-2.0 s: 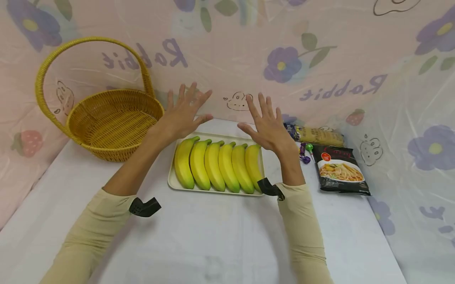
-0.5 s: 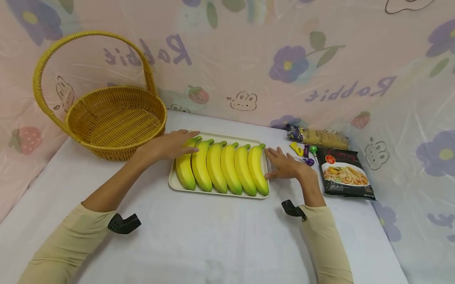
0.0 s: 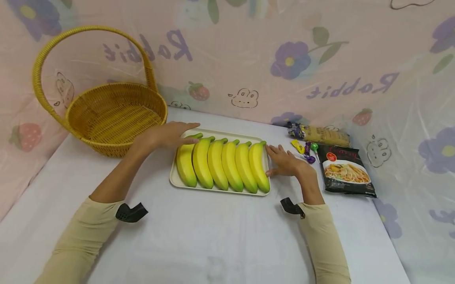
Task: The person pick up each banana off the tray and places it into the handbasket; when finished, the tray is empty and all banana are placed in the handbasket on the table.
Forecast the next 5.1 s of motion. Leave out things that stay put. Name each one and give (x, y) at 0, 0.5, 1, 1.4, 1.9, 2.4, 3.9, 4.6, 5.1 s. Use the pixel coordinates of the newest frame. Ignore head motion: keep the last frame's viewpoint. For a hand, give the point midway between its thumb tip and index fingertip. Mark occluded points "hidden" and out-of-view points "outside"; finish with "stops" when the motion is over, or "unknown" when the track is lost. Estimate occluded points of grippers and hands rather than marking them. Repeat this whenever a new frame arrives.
yellow banana: (184, 160) (184, 160) (184, 160) (184, 160) (184, 159) (184, 159) (178, 139) (161, 115) (137, 100)
left hand: (201, 133) (196, 135) (196, 141) (197, 142) (195, 142) (195, 142) (188, 118) (169, 95) (144, 88)

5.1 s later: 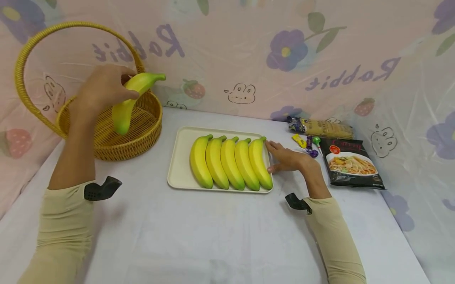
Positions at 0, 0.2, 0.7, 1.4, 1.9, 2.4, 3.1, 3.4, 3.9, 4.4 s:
yellow banana: (127, 99) (123, 99) (109, 100) (98, 109) (99, 112) (99, 112) (106, 114) (103, 117) stops
left hand: (135, 87) (130, 86) (119, 90) (105, 101) (100, 107) (97, 108) (108, 109) (114, 101) (138, 91) (172, 98)

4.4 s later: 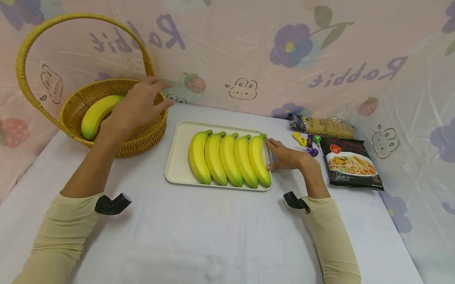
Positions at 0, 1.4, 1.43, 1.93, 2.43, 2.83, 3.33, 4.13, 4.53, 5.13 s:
yellow banana: (196, 156) (197, 158) (197, 158) (195, 157) (192, 156) (191, 151) (187, 139) (177, 126) (170, 119) (159, 111)
left hand: (172, 92) (212, 144) (212, 144) (210, 144) (206, 140) (204, 135) (202, 125) (197, 111) (189, 103) (167, 92)

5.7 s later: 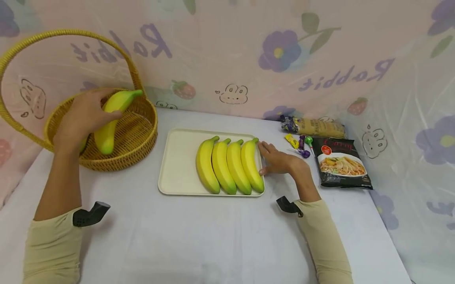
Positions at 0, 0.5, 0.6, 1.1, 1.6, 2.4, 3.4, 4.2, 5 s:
yellow banana: (110, 117) (101, 126) (101, 126) (99, 128) (98, 129) (95, 130) stops
yellow banana: (204, 164) (204, 164) (204, 164) (204, 164) (204, 164) (204, 164) (204, 164) (204, 164) (194, 164)
left hand: (118, 100) (107, 114) (109, 116) (104, 126) (106, 122) (119, 102) (189, 117) (212, 152) (208, 161)

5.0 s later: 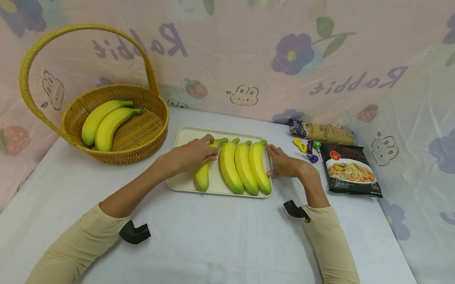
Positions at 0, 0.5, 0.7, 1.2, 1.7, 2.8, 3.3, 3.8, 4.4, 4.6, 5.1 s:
yellow banana: (203, 163) (197, 160) (196, 160) (196, 157) (195, 154) (190, 146) (173, 128) (143, 112) (127, 116) (126, 119) (126, 125)
left hand: (217, 160) (212, 151) (213, 148) (216, 142) (214, 139) (212, 131) (194, 111) (157, 96) (134, 106) (135, 110) (134, 118)

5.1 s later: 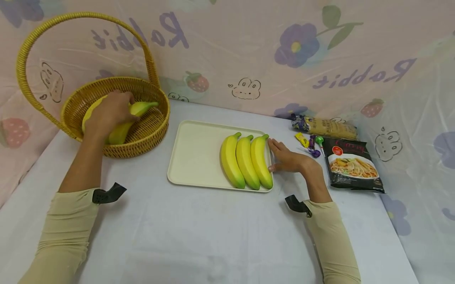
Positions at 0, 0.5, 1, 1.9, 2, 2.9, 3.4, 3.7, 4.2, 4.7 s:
left hand: (134, 111) (135, 118) (134, 118) (136, 112) (136, 109) (172, 99) (196, 107) (206, 118) (223, 134) (235, 153)

